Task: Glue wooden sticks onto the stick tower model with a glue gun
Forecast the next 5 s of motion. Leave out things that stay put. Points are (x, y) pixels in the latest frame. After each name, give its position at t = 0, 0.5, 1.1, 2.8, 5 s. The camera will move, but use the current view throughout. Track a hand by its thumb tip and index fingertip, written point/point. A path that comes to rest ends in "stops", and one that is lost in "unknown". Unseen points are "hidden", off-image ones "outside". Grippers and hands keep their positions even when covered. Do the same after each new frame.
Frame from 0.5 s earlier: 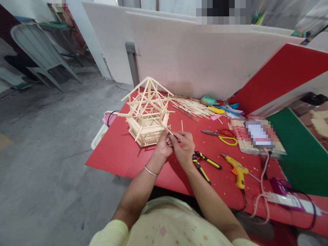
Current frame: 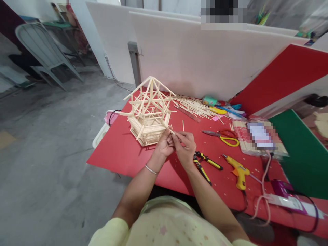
short wooden stick: (171, 131) (171, 131) (170, 142) hidden (153, 138)
left hand: (168, 124)/(171, 131) (170, 126)/(170, 133) (172, 142)/(170, 145) unknown
right hand: (175, 136)/(173, 132) (176, 136)/(174, 132) (182, 141)/(178, 133) (166, 101)/(167, 101) unknown

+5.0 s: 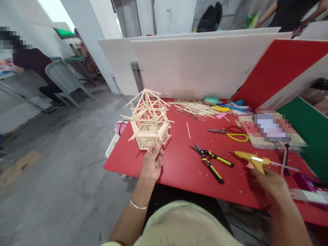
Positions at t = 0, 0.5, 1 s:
yellow hot glue gun: hidden (202, 137) (172, 123)

